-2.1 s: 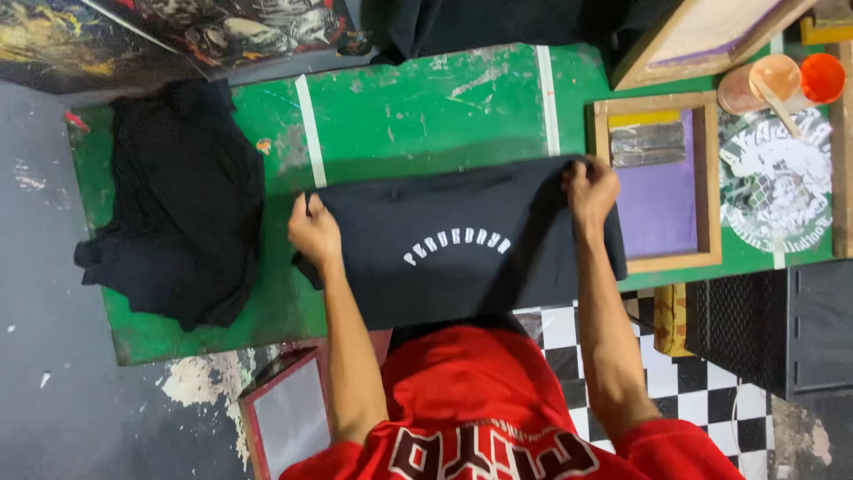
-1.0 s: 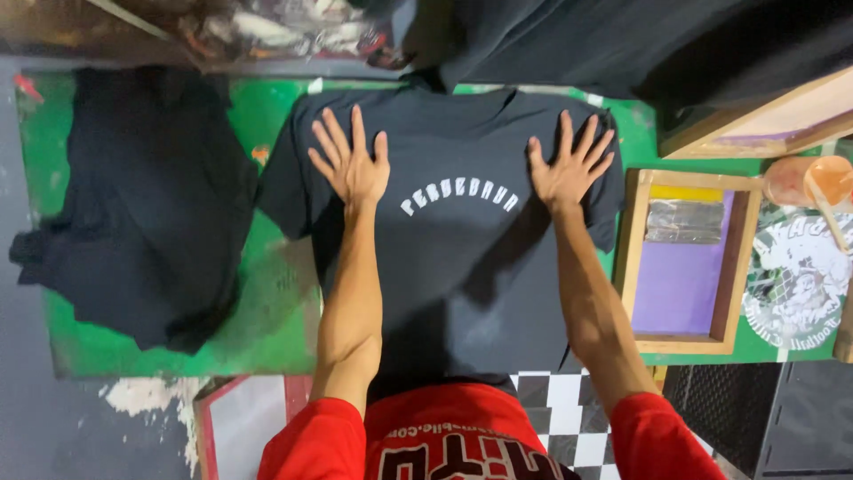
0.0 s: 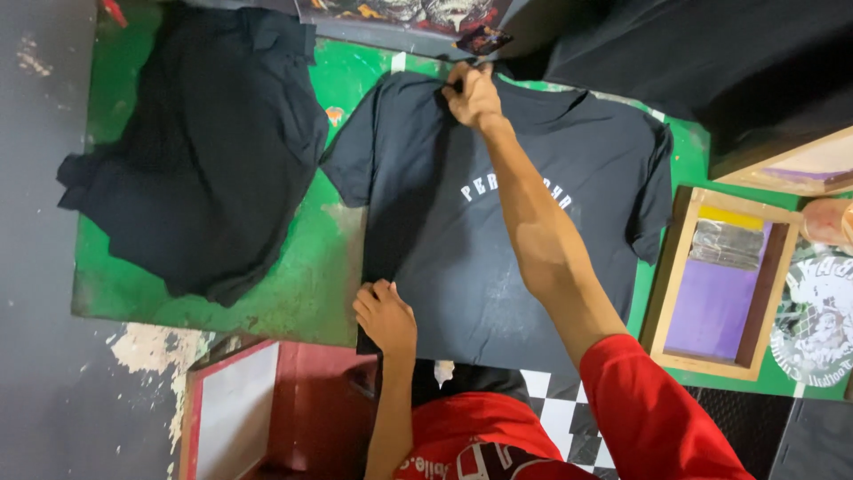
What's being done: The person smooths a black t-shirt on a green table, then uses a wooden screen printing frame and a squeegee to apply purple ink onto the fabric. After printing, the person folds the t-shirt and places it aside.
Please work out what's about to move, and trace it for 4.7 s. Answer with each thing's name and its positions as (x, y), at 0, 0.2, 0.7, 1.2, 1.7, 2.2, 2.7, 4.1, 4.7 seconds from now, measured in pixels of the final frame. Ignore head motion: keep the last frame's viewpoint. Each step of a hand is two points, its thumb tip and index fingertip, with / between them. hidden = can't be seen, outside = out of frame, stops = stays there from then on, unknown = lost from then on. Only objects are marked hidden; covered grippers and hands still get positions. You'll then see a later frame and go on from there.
black t-shirt with white lettering: (507, 227) (495, 229) (535, 260) (509, 247) (509, 247) (509, 247) (506, 250) (518, 242) (474, 234)
left hand: (391, 288)/(385, 288) (386, 297)/(382, 295) (405, 349)/(398, 343) (417, 226)/(414, 209) (450, 156)/(441, 125) (437, 152)/(427, 123) (582, 143)/(596, 120) (492, 219)/(489, 194) (365, 298)/(355, 304)
right hand: (450, 93)/(452, 79) (464, 87)/(469, 90) (500, 113)/(501, 99) (576, 179)/(582, 171) (557, 187)/(589, 164) (570, 322)/(590, 323) (556, 371)/(559, 371) (547, 366)/(545, 370) (540, 361)/(550, 367)

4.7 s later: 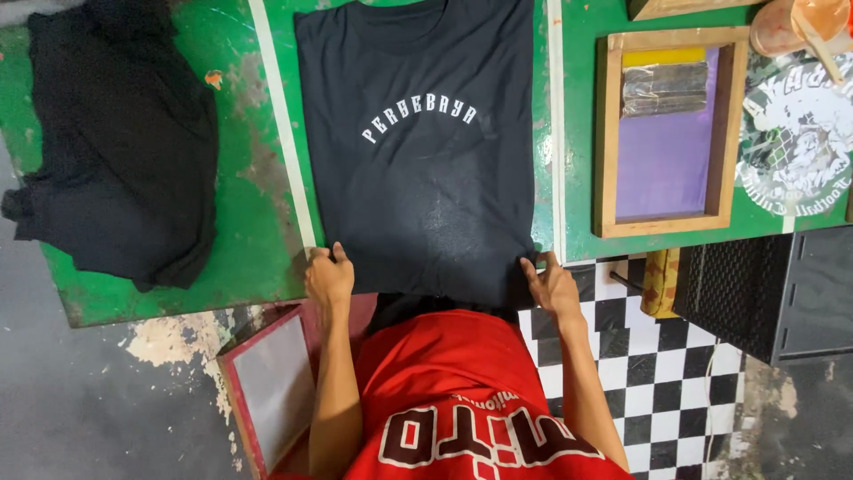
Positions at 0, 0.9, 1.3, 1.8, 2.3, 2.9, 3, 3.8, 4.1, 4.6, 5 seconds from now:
black t-shirt with white lettering: (424, 153) (423, 141) (423, 135) (420, 146) (425, 151) (392, 148) stops
small wooden frame with purple screen: (670, 132) (670, 132) (670, 132) (670, 132) (670, 132) (670, 132) (670, 132) (670, 132) (690, 140) (655, 152) (635, 170)
squeegee with yellow blade: (664, 81) (664, 81) (664, 81) (664, 81) (664, 81) (664, 81) (664, 81) (664, 81) (664, 81) (654, 105) (634, 120)
left hand: (336, 247)/(331, 256) (375, 107)/(353, 79) (353, 258)/(341, 260) (339, 277)/(325, 269) (377, 244)/(371, 222) (463, 225)/(468, 216) (499, 221)/(506, 211) (678, 171)/(679, 164) (633, 152)/(632, 146) (602, 162)/(578, 156) (572, 177)/(553, 168)
right hand: (519, 261)/(536, 265) (458, 129)/(481, 85) (518, 233)/(533, 234) (517, 257)/(540, 247) (515, 231)/(521, 241) (575, 237)/(575, 235) (605, 231)/(604, 228) (768, 170)/(762, 169) (736, 152)/(737, 151) (703, 160)/(712, 145) (691, 176)/(697, 162)

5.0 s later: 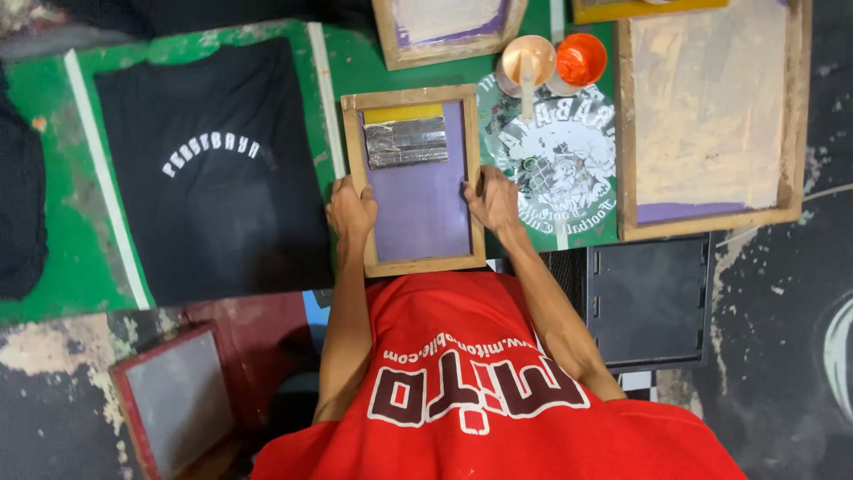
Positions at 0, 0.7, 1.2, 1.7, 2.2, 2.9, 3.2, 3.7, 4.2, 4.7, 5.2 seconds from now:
small wooden frame with purple screen: (414, 181) (234, 206) (202, 184) (207, 182) (185, 177) (171, 172) (184, 174) stops
squeegee with yellow blade: (405, 136) (213, 167) (182, 146) (188, 144) (193, 143) (191, 138) (202, 201) (190, 176) (198, 145) (197, 244) (193, 143)
left hand: (366, 189)/(354, 181) (197, 223)/(186, 213) (161, 199)/(155, 192) (168, 195)/(161, 188) (202, 175)/(204, 135) (203, 160)/(199, 122) (217, 219)/(216, 185) (208, 199)/(205, 162) (210, 165)/(213, 132) (215, 264)/(220, 230) (206, 164)/(211, 129)
right hand: (464, 186)/(477, 174) (277, 206)/(292, 200) (244, 187)/(262, 176) (250, 185)/(269, 174) (233, 190)/(247, 164) (227, 184)/(237, 162) (234, 183)/(244, 161) stops

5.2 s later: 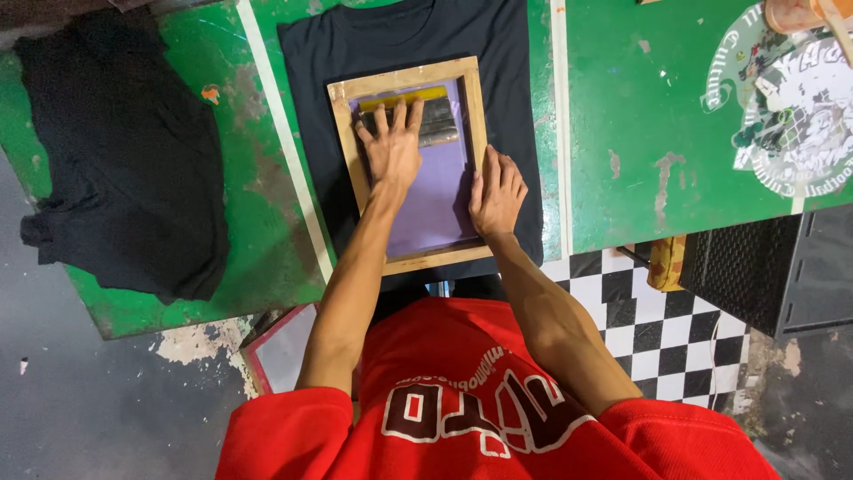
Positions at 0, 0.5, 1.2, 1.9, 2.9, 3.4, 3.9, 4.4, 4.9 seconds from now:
small wooden frame with purple screen: (413, 165) (415, 164) (411, 165) (411, 164) (409, 160) (409, 165) (417, 162) (426, 164) (438, 211)
squeegee with yellow blade: (408, 119) (424, 237) (414, 117) (423, 234) (425, 249) (420, 124) (424, 117) (424, 117) (436, 146)
left hand: (407, 141)/(421, 99) (424, 252)/(435, 216) (412, 135)/(427, 95) (423, 251)/(434, 215) (424, 271)/(436, 228) (412, 151)/(434, 105) (428, 232)/(414, 206) (411, 262)/(398, 244) (416, 301)/(396, 277)
right hand: (475, 172)/(488, 145) (473, 171)/(486, 144) (473, 173)/(487, 147) (474, 171)/(486, 145) (481, 171)/(488, 144) (479, 174)/(486, 146) (483, 170)/(488, 161) (491, 255)/(491, 241) (507, 287)/(507, 264)

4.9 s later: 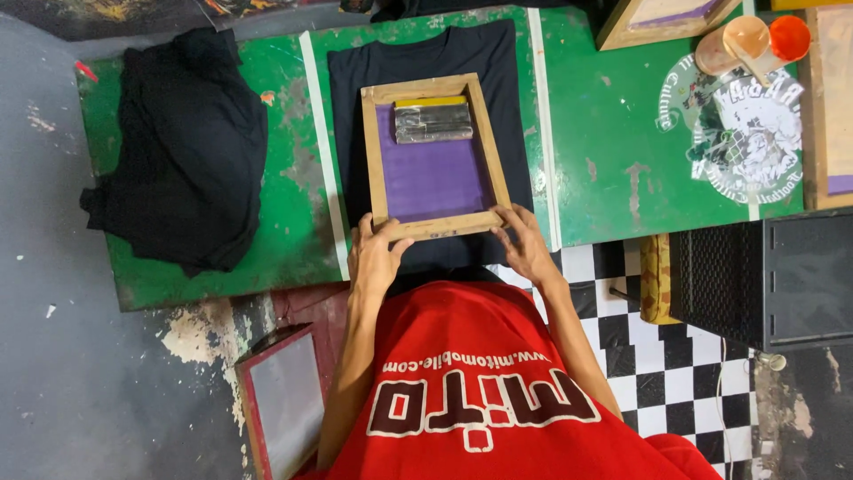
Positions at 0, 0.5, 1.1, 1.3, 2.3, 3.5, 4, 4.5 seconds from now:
small wooden frame with purple screen: (433, 157) (436, 153) (431, 158) (426, 153) (414, 145) stops
squeegee with yellow blade: (433, 120) (435, 112) (432, 119) (432, 119) (423, 161) (422, 206) (413, 122) (421, 197)
left hand: (412, 241)/(395, 223) (412, 235)/(397, 217) (412, 247)/(403, 237) (411, 219)/(402, 203) (422, 191)/(425, 144) (420, 227)/(423, 193) (419, 146)/(415, 110) (418, 225)/(423, 183)
right hand: (493, 230)/(492, 208) (494, 224)/(495, 204) (483, 235)/(483, 220) (487, 197)/(491, 203) (469, 166)/(473, 147) stops

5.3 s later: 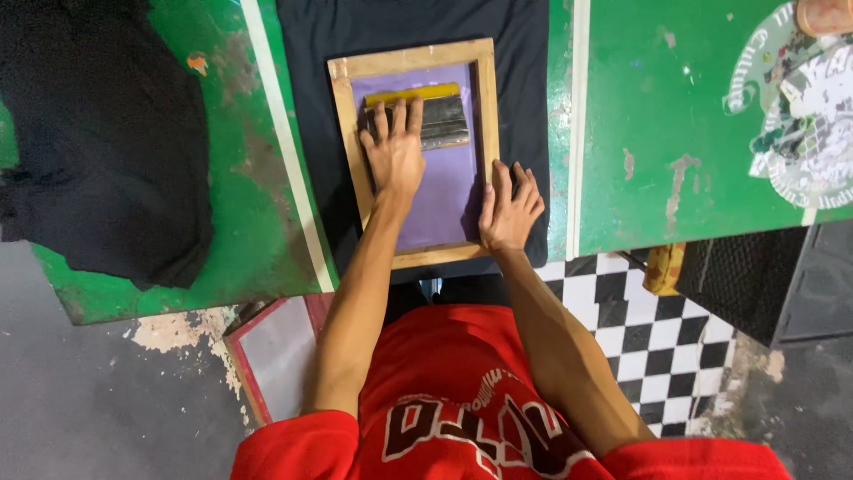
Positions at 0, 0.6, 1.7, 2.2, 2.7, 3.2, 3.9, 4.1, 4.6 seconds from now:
small wooden frame with purple screen: (417, 153) (418, 154) (417, 155) (422, 158) (422, 158) (430, 191) (435, 211) (435, 197) (432, 147)
squeegee with yellow blade: (416, 117) (422, 191) (424, 179) (425, 113) (421, 116) (427, 147) (429, 151) (430, 137) (432, 95)
left hand: (410, 142)/(420, 97) (421, 220)/(425, 171) (420, 207)/(426, 159) (416, 185)/(420, 124) (401, 251)/(390, 234) (401, 285)/(387, 262) (398, 295)/(387, 266) (396, 288)/(392, 264) (406, 256)/(396, 236)
right hand: (486, 186)/(495, 160) (485, 186)/(494, 161) (486, 188)/(494, 162) (489, 187)/(498, 160) (467, 245)/(480, 205) (489, 282)/(497, 260) (500, 292)/(511, 264) (500, 285)/(508, 260) (488, 254)/(497, 226)

